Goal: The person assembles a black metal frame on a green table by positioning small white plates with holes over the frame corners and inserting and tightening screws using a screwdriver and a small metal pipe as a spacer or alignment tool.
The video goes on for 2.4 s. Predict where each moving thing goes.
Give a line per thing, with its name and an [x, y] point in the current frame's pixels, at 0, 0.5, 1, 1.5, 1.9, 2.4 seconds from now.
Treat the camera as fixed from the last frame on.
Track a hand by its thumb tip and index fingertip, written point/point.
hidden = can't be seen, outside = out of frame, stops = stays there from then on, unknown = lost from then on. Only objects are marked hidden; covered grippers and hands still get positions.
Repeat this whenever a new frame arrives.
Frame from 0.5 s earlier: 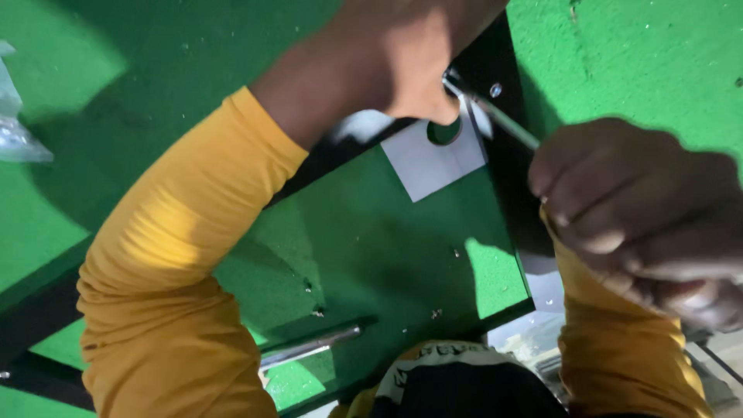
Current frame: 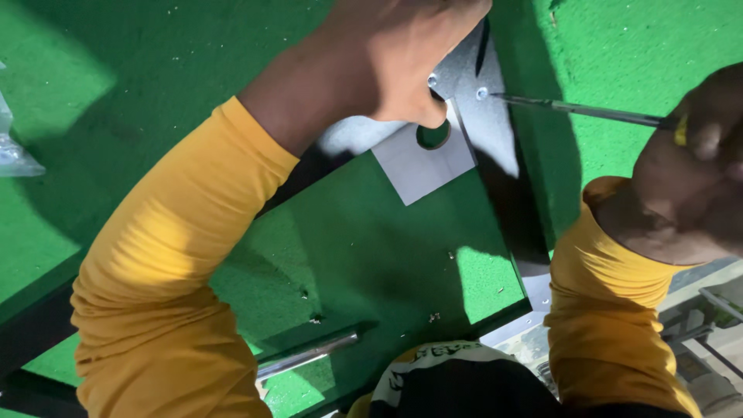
screwdriver with yellow handle: [636, 118] [522, 128] [582, 123] [637, 118] [577, 77] [563, 63]
left hand: [429, 98]/[480, 0] [419, 106]/[460, 18] [435, 109]/[471, 22] unknown
right hand: outside/[726, 191] [584, 226]/[631, 223] [644, 129]/[649, 153] [703, 116]/[700, 128] [639, 84]/[647, 84] [548, 48]/[571, 28]

